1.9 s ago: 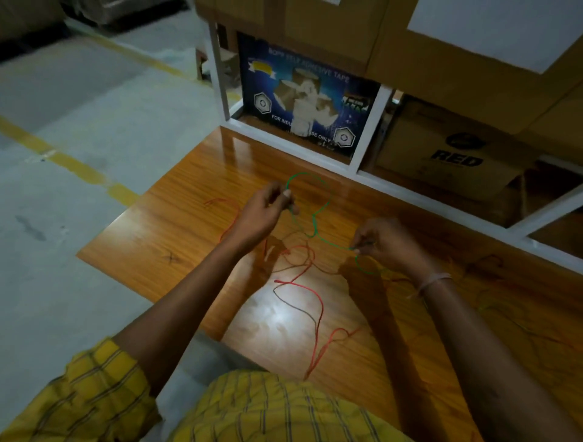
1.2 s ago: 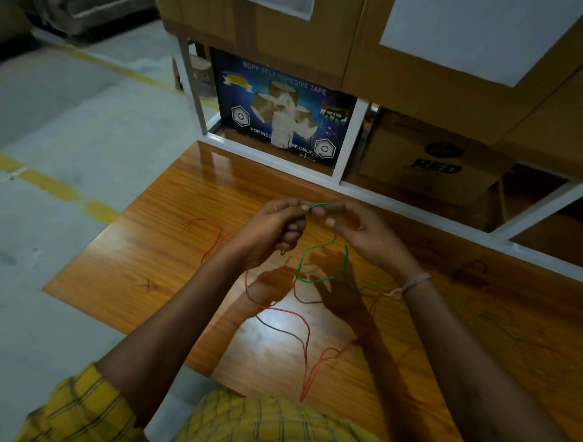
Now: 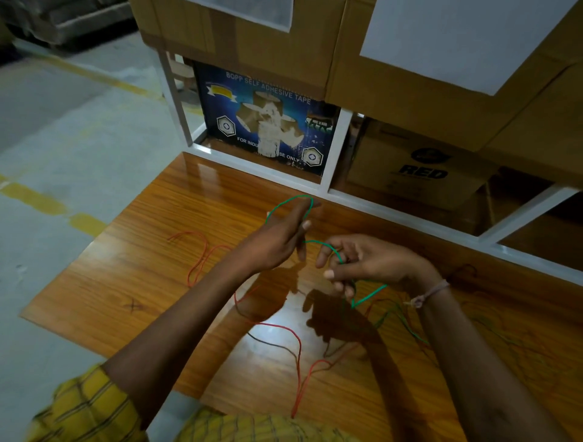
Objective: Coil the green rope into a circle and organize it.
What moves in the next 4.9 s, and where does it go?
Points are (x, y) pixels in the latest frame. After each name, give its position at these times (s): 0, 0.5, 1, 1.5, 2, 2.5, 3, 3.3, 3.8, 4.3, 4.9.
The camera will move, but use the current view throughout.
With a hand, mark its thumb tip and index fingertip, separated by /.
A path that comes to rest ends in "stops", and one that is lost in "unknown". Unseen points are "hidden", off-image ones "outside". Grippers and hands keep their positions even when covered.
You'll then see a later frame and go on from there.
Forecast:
green rope: (326, 244) (337, 231) (292, 225) (308, 249) (312, 243) (286, 228) (303, 249) (308, 251) (290, 235) (300, 245) (304, 230)
left hand: (310, 223)/(319, 202) (311, 249)/(330, 253) (274, 186)/(293, 170) (303, 220)/(317, 210) (310, 242)/(337, 246) (280, 200)/(303, 193) (309, 230)/(326, 230) (308, 242)/(334, 250) (285, 205)/(307, 204) (305, 228)/(316, 229) (293, 211)/(309, 232)
right hand: (325, 277)/(320, 267) (347, 223)/(342, 224) (306, 271)/(312, 271) (322, 260)/(325, 265) (332, 211)/(334, 216) (312, 282)/(300, 281) (337, 249)/(334, 254) (344, 211)/(345, 216) (314, 279)/(313, 288) (338, 261)/(342, 264) (332, 236)/(331, 251)

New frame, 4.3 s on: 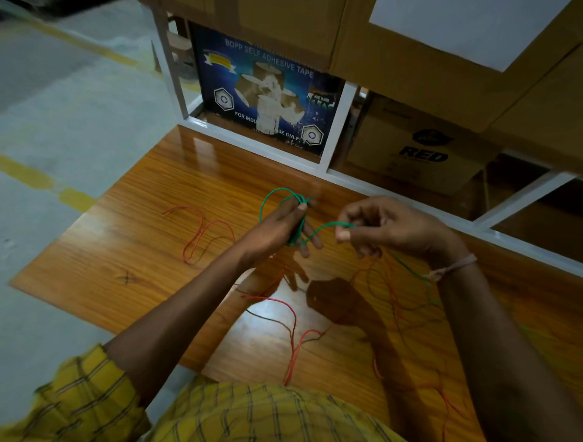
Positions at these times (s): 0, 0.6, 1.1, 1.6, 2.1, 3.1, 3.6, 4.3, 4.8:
green rope: (299, 221) (303, 206) (294, 207) (306, 216) (307, 206) (382, 242) (403, 272) (405, 282) (377, 229)
left hand: (304, 204)/(315, 206) (293, 185)/(310, 206) (295, 178)/(310, 198) (319, 216)/(324, 223) (300, 183)/(333, 197) (399, 245)/(389, 262) (420, 268)/(434, 292) (439, 283)/(439, 314) (390, 200)/(423, 204)
right hand: (338, 236)/(341, 239) (330, 214)/(329, 229) (314, 266)/(319, 270) (352, 218)/(356, 224) (340, 221)/(335, 238) (423, 242)/(435, 235) (437, 221)/(438, 233) (395, 211)/(409, 223) (394, 242)/(390, 272)

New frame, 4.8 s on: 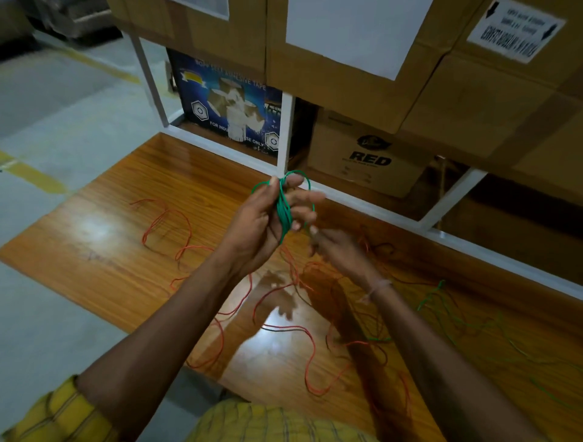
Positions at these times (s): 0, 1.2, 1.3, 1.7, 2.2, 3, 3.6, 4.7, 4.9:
green rope: (285, 210) (305, 205) (303, 206) (296, 204) (321, 233) (285, 196) (314, 210) (318, 228) (312, 200)
left hand: (277, 178)/(307, 183) (303, 184)/(330, 198) (301, 181)/(325, 186) (320, 212)/(319, 205) (326, 220)/(344, 237) (299, 179)/(324, 210) (286, 168)/(343, 215) (310, 194)/(344, 244) (279, 157)/(342, 199)
right hand: (313, 226)/(312, 255) (331, 230)/(324, 249) (319, 247)/(316, 266) (326, 257)/(328, 262) (352, 190)/(352, 199) (328, 255)/(325, 259) (339, 204)/(340, 215) (355, 177)/(360, 182) (339, 196)/(337, 206)

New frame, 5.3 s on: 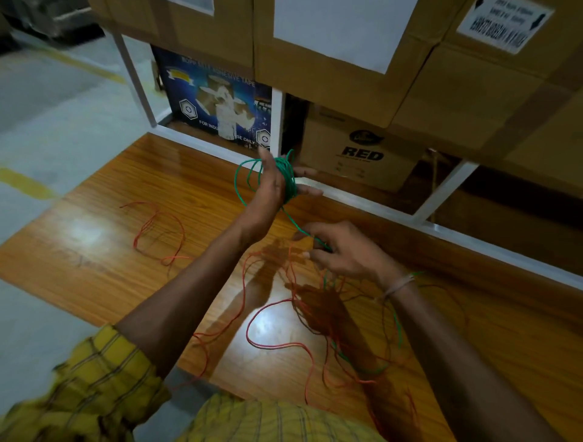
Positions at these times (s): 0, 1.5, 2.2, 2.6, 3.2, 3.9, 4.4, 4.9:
green rope: (281, 180) (280, 174) (299, 238) (303, 208) (287, 184) (265, 184) (300, 226) (283, 177)
left hand: (266, 151)/(310, 182) (264, 143)/(309, 163) (307, 229)/(315, 257) (297, 190)/(307, 205) (289, 163)/(306, 161) (291, 197)/(277, 185) (304, 216)/(313, 239) (283, 155)/(305, 155)
right hand: (306, 253)/(297, 241) (305, 257)/(311, 241) (332, 222)/(339, 211) (321, 227)/(346, 201) (313, 251)/(312, 240) (320, 231)/(316, 236) (329, 216)/(332, 222) (306, 246)/(313, 239)

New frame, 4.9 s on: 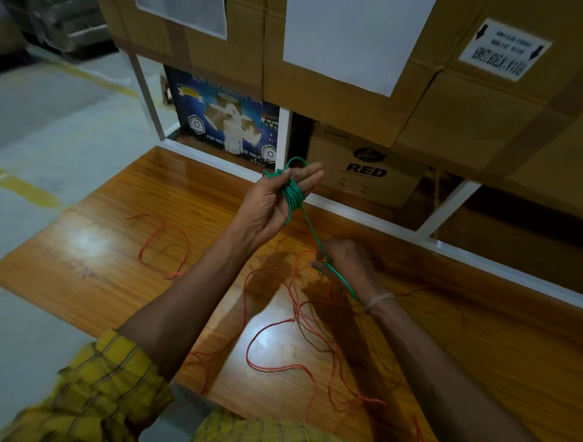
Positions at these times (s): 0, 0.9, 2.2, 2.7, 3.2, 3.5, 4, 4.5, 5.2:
green rope: (290, 193) (286, 247) (259, 201) (262, 209) (255, 196) (241, 192) (266, 213) (270, 224) (272, 219)
left hand: (290, 173)/(311, 173) (297, 261)/(288, 275) (268, 180)/(280, 182) (281, 217)/(258, 248) (250, 178)/(276, 189) (252, 174)/(277, 206) (277, 225)/(271, 232) (274, 213)/(268, 235) (276, 184)/(274, 202)
right hand: (310, 262)/(318, 254) (338, 241)/(350, 240) (261, 279)/(264, 264) (313, 198)/(309, 208) (276, 230)/(272, 238) (260, 235)/(257, 234) (284, 192)/(296, 195) (303, 198)/(288, 198) (299, 197)/(288, 219)

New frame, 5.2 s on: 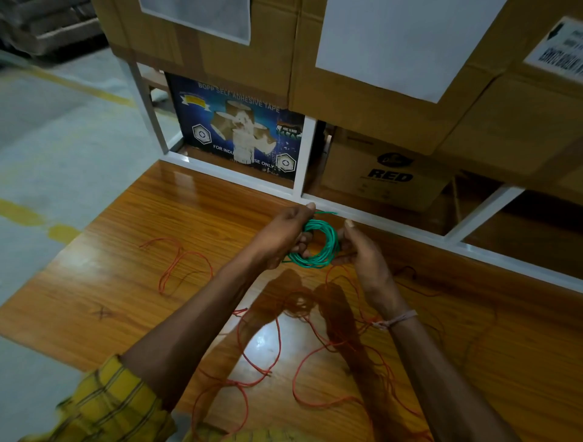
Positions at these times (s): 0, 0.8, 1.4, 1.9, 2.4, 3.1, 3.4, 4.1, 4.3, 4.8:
green rope: (313, 243) (321, 255) (368, 277) (376, 309) (367, 292) (354, 282) (356, 284) (365, 293) (367, 291) (363, 288)
black twist tie: (406, 270) (406, 270) (406, 270) (406, 270) (388, 259) (370, 251) (377, 239) (372, 284) (365, 280) (361, 272)
left hand: (315, 204)/(314, 224) (322, 217)/(319, 243) (365, 244)/(359, 263) (372, 286)/(371, 292) (360, 268)/(360, 278) (346, 260)/(348, 268) (347, 261)/(349, 270) (358, 264)/(360, 275) (359, 260)/(359, 269) (361, 254)/(362, 261)
right hand: (347, 219)/(329, 241) (341, 249)/(339, 256) (374, 270)/(370, 258) (385, 301)/(381, 296) (387, 257)/(383, 253) (371, 250)/(372, 250) (381, 251)/(377, 238) (384, 287)/(390, 286) (373, 286)/(379, 282) (376, 279)/(377, 276)

